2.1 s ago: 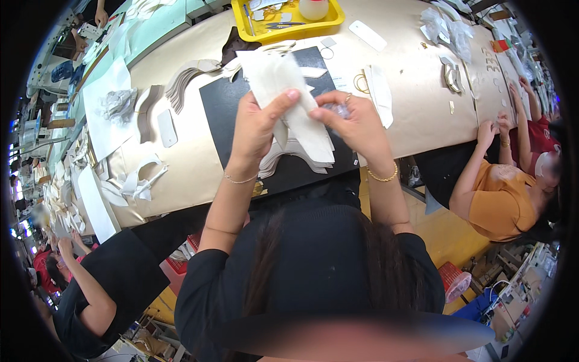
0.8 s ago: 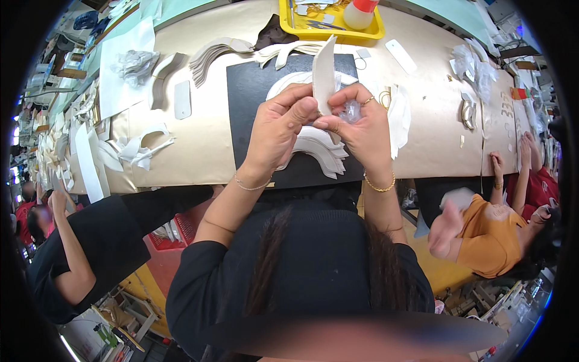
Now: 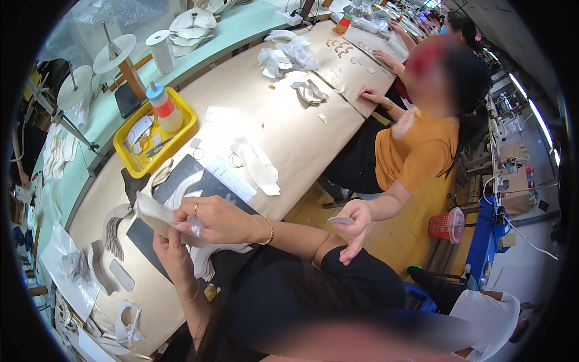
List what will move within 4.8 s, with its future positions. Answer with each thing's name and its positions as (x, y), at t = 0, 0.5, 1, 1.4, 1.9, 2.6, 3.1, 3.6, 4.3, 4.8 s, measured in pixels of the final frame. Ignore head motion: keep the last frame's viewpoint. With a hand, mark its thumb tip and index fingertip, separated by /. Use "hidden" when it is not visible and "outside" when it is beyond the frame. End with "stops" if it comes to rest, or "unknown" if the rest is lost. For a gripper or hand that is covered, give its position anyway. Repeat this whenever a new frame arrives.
cream fabric strips: (165, 220) (153, 228) (160, 212) (156, 223) (152, 217) (165, 217) (156, 232) (188, 214) (191, 207) (163, 215)
cream fabric strip: hidden (170, 190) (166, 192) (169, 193) (180, 185) (195, 165) (274, 122) (228, 179) stops
crumpled clear plastic film: (192, 226) (191, 200) (192, 204) (198, 201) (196, 202) (255, 157) (284, 137) (240, 192) (212, 204) (223, 200)
left hand: (169, 222)/(170, 214) (175, 219)/(167, 211) (183, 216)/(177, 202) (191, 218)/(190, 210) (186, 216)/(187, 212) (176, 223)/(182, 225) (176, 233)/(174, 225) (178, 224)/(192, 207) (189, 225)/(188, 199) (176, 220)/(172, 208)
right hand: (182, 226)/(183, 218) (181, 193)/(184, 186) (179, 198)/(181, 189) (183, 196)/(185, 187) (178, 205)/(191, 197) (218, 155)/(225, 142) (277, 133)/(282, 127) (221, 193)/(223, 194) (192, 213)/(195, 209) (205, 187)/(210, 183)

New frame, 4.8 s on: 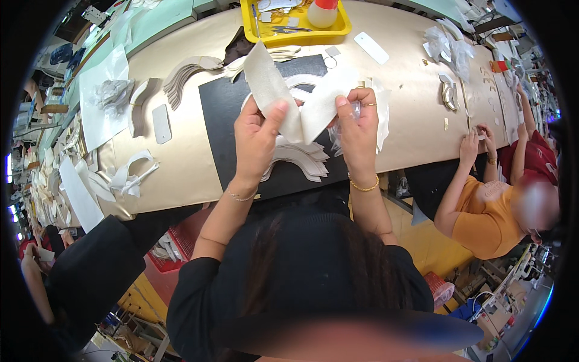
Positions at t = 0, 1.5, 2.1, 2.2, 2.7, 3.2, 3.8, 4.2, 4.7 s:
cream fabric strips: (270, 91) (258, 100) (284, 98) (289, 98) (310, 96) (299, 103) (293, 100) (306, 102) (302, 114)
cream fabric strip: (324, 101) hidden (380, 106) (377, 98) (374, 112) stops
crumpled clear plastic film: (346, 122) hidden hidden (374, 124) (323, 111) (321, 119) (324, 115) (334, 116) (336, 124)
left hand: (284, 105)/(284, 91) (288, 125)/(289, 135) (296, 130)/(283, 102) (302, 131)/(285, 98) (314, 141)/(300, 94) (298, 120)/(301, 115) (303, 114)/(299, 108) (306, 117)/(305, 113) (309, 131)/(304, 146)
right hand: (338, 97)/(343, 97) (455, 108)/(449, 102) (366, 120)/(375, 118) (363, 116)/(369, 111) (292, 114)/(309, 106) (298, 119)/(305, 117) (305, 102)/(311, 96) (312, 99)/(313, 105) (310, 108)/(316, 110)

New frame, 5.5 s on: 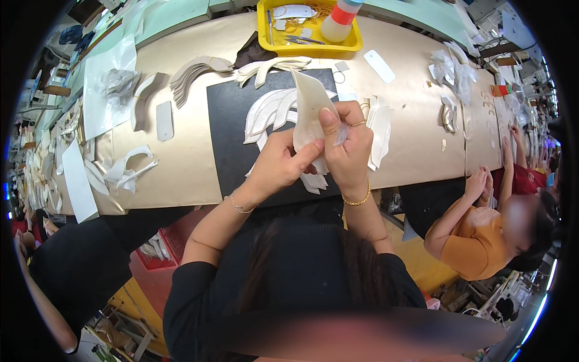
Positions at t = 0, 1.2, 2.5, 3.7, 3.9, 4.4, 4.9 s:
cream fabric strips: (312, 116) (323, 115) (321, 107) (304, 131) (304, 133) (302, 184) (285, 176)
crumpled clear plastic film: (341, 135) (354, 142) (347, 154) (340, 178) (341, 182) (367, 214) (347, 156)
left hand: (318, 140)/(321, 145) (332, 149)/(326, 164) (328, 160)/(325, 165) (314, 181)/(301, 196) (316, 187)/(303, 199) (277, 197)/(266, 214) (288, 219)/(278, 210)
right hand: (319, 113)/(325, 113) (332, 120)/(339, 122) (315, 153)/(319, 150) (311, 187)/(311, 179) (309, 191)/(319, 199) (354, 185)/(356, 201) (327, 190)/(321, 148)

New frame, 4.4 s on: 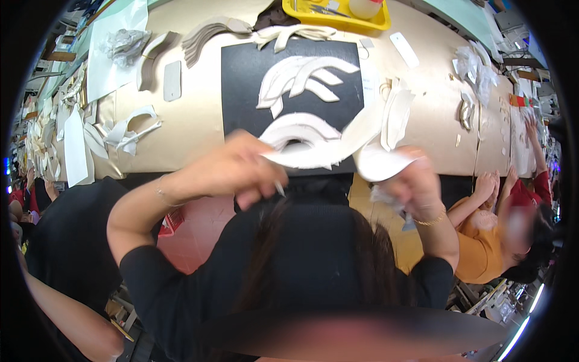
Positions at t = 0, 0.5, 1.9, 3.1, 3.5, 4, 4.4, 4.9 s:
cream fabric strips: (321, 154) (301, 144) (275, 142) (385, 118) (399, 119) (422, 139) (437, 290) (351, 356)
pile of cream fabric strips: (395, 116) (395, 116) (395, 116) (395, 116) (449, 142) (468, 184) (445, 316) (350, 355)
crumpled clear plastic film: (387, 195) (370, 132) (418, 133) (412, 161) (419, 149) (426, 158) (388, 276) (351, 337)
left hand: (292, 165)/(278, 184) (299, 192)/(290, 181) (288, 137)/(287, 143) (392, 97)/(384, 78) (407, 102)/(411, 82) (436, 102)/(440, 90) (411, 162)/(434, 147) (403, 142)/(430, 141)
right hand: (377, 163)/(376, 179) (345, 164)/(341, 119) (389, 127)/(397, 130) (408, 152)/(408, 154) (411, 139)/(415, 135) (421, 146)/(423, 141) (437, 295)/(438, 288) (348, 359)/(349, 356)

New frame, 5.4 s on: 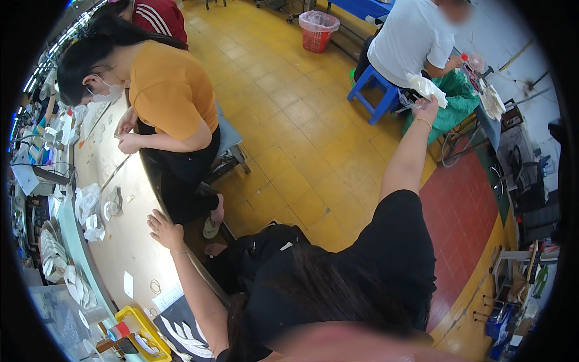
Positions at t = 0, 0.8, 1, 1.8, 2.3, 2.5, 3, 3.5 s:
crumpled clear plastic film: (409, 105) (410, 99) (407, 103) (311, 156) (204, 220) (160, 273) (178, 330) (178, 336)
right hand: (432, 94)/(429, 93) (427, 87)/(424, 87) (424, 87)/(421, 87) (356, 112)/(354, 115) (175, 213)/(188, 216) (141, 270)/(163, 274) (183, 338)/(180, 339) (181, 342)/(177, 344)

